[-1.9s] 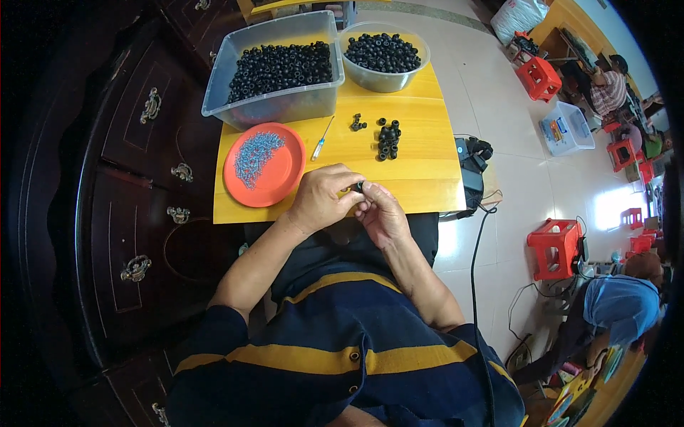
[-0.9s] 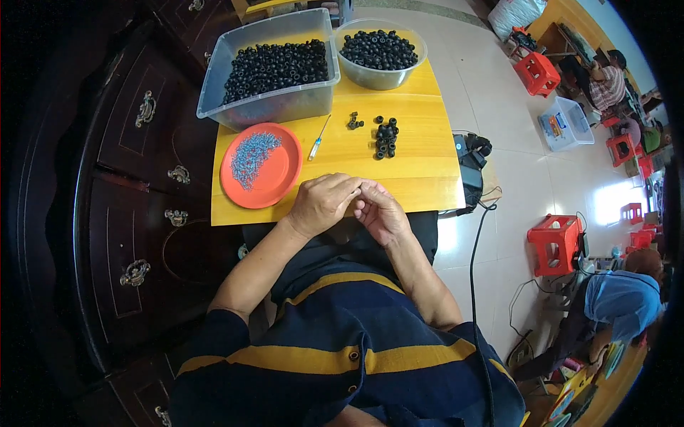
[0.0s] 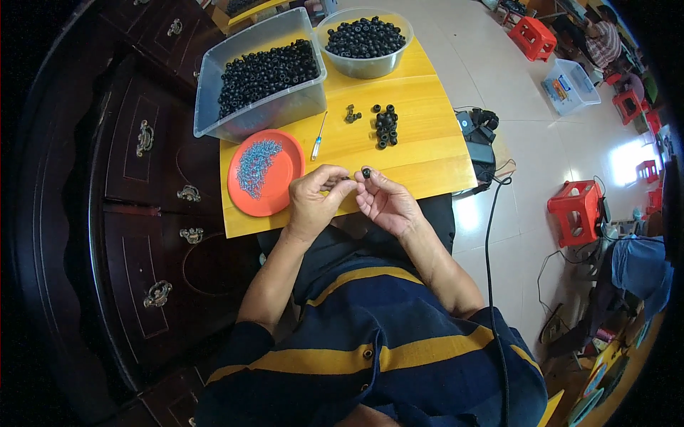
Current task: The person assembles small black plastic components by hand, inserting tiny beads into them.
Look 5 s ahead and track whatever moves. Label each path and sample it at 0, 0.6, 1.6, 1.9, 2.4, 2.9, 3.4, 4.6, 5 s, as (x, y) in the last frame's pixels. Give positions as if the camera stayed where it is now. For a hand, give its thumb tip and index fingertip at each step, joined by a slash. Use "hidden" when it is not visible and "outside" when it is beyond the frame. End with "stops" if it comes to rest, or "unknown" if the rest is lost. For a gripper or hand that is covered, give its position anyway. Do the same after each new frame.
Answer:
black plastic cap: (367, 173) (360, 177) (360, 175) (361, 174) (369, 162) (362, 169) (360, 173) (356, 179) (355, 182)
small black plastic insert: (351, 178) hidden (351, 180) (348, 183) (381, 212) hidden hidden hidden hidden
left hand: (349, 181)/(346, 175) (354, 183)/(351, 184) (347, 182)/(349, 177) (346, 184)/(350, 178) (376, 209)/(382, 202) (380, 217)/(383, 208) (377, 218)/(378, 211) (347, 185)/(345, 178) (355, 190)/(350, 176)
right hand: (376, 173)/(367, 169) (371, 177)/(363, 172) (370, 174)/(362, 170) (372, 175)/(364, 170) (377, 165)/(368, 161) (373, 169)/(364, 162) (370, 174)/(361, 170) (364, 178)/(358, 175) (362, 181)/(358, 176)

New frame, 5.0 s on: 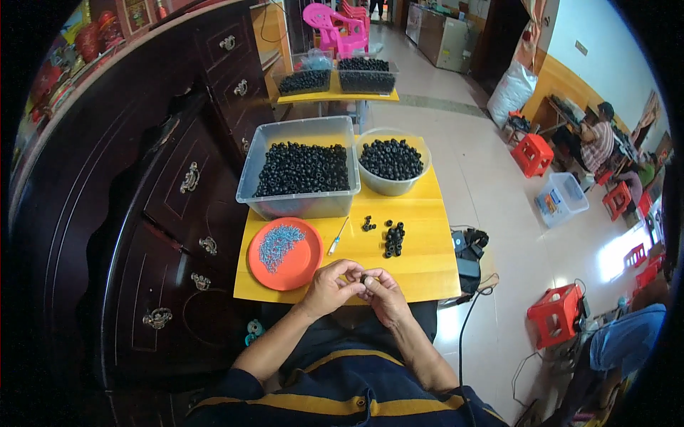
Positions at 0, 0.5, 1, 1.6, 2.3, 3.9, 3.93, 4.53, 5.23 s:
black plastic cap: (363, 279) (360, 282) (358, 290) (355, 292) (354, 281) (390, 208) (393, 185) hidden hidden
left hand: (362, 284)/(361, 273) (361, 291)/(365, 273) (359, 299)/(364, 280) (361, 302)/(365, 281) (360, 290)/(359, 275) (327, 285)/(327, 279) (326, 284)/(325, 279) (297, 256)/(296, 243) (299, 257)/(296, 253)
right hand: (370, 279)/(366, 274) (365, 281)/(365, 276) (362, 289)/(364, 276) (360, 290)/(362, 276) (369, 275)/(363, 280) (391, 202)/(391, 202) (396, 186)/(397, 185) (398, 246)/(398, 238) (389, 254)/(393, 245)

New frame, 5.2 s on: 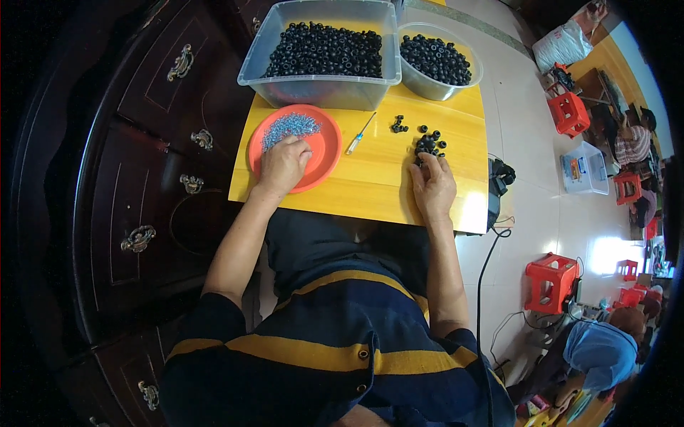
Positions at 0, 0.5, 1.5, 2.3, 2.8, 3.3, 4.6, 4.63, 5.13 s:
left hand: (309, 154)/(306, 149) (306, 160)/(303, 157) (306, 162)/(309, 143) (289, 157)/(290, 143) (295, 155)/(300, 145) (296, 161)/(302, 158) (285, 170)/(290, 173) (289, 171)/(294, 173) (320, 181)/(325, 181)
right hand: (416, 167)/(422, 157) (416, 169)/(421, 159) (315, 161)/(314, 163) (310, 160)/(314, 156) (300, 166)/(307, 170) (305, 162)/(304, 168) (427, 167)/(430, 161) (424, 167)/(428, 161) (416, 165)/(421, 157)

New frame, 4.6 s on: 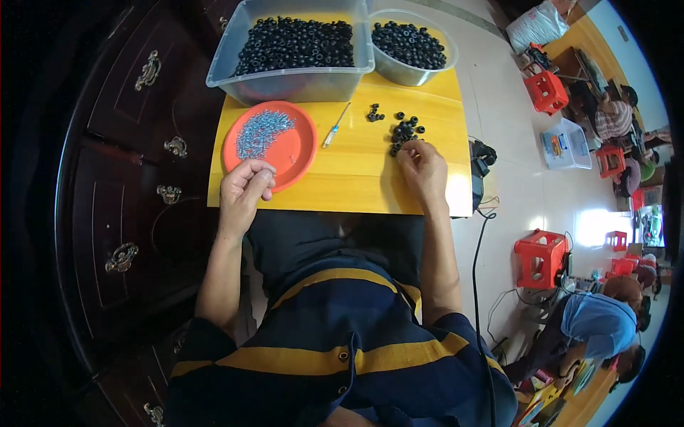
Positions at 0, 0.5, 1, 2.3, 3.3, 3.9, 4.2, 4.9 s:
black plastic cap: hidden (396, 149) (393, 172) hidden (401, 167) (387, 172) (383, 177) (378, 179)
small black plastic insert: hidden hidden hidden hidden (368, 130) (376, 167) (380, 175) hidden
left hand: (265, 171)/(271, 172) (298, 179)/(303, 178) (350, 177)/(352, 174) (390, 180)/(407, 162) (367, 134)/(367, 128) (370, 169)/(373, 159) (373, 177)/(376, 170) (369, 183)/(373, 176)
right hand: (404, 154)/(407, 148) (395, 153)/(401, 144) (397, 174)/(394, 165) (401, 174)/(400, 165) (407, 170)/(400, 160) (394, 175)/(387, 164) (392, 178)/(385, 170) (385, 182)/(378, 174)

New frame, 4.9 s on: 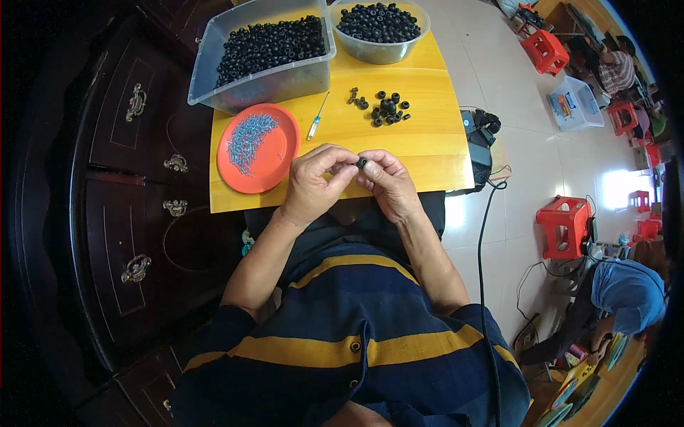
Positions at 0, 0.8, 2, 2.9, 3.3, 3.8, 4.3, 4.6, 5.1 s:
black plastic cap: (361, 162) (359, 186) (357, 192) (359, 182) (358, 182) hidden hidden hidden hidden
left hand: (352, 167)/(353, 160) (355, 199)/(365, 179) (361, 203)/(365, 180) (363, 193)/(363, 176) (361, 191)/(360, 173) (361, 195)/(359, 176) (341, 189)/(332, 192) (337, 185)/(332, 185) (298, 170)/(297, 161)
right hand: (370, 164)/(363, 157) (365, 185)/(366, 173) (363, 188)/(366, 175) (368, 176)/(372, 176) (373, 170)/(372, 175) (362, 178)/(367, 177) (402, 45)/(405, 37) (408, 90)/(410, 82) (381, 126)/(385, 115)

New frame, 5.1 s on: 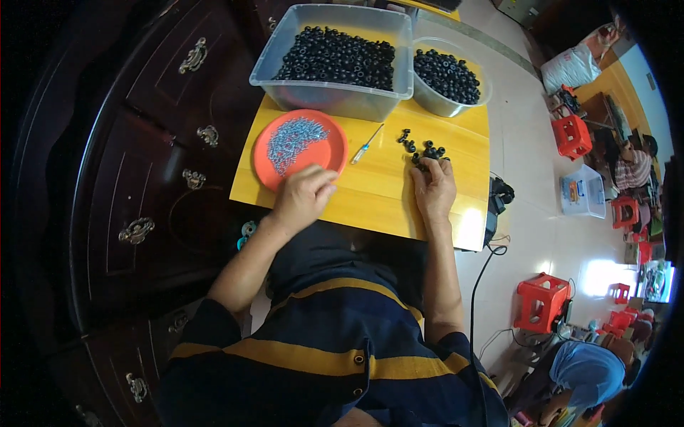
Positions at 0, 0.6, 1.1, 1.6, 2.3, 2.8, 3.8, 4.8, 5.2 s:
black plastic cap: hidden (426, 168) (397, 188) (385, 202) (386, 207) (386, 203) (391, 211) (407, 200) (410, 198)
left hand: (332, 189)/(334, 179) (320, 171)/(318, 169) (349, 171)/(349, 167) (379, 198)/(380, 195) (382, 205)/(385, 202) (380, 199)/(383, 196) (390, 216)/(391, 205) (382, 176)/(384, 154) (387, 169)/(389, 152)
right hand: (416, 171)/(423, 161) (420, 171)/(429, 167) (395, 194)/(397, 184) (387, 206)/(386, 198) (389, 209)/(385, 202) (389, 206)/(388, 197) (398, 212)/(393, 206) (414, 201)/(408, 193) (417, 199)/(409, 191)

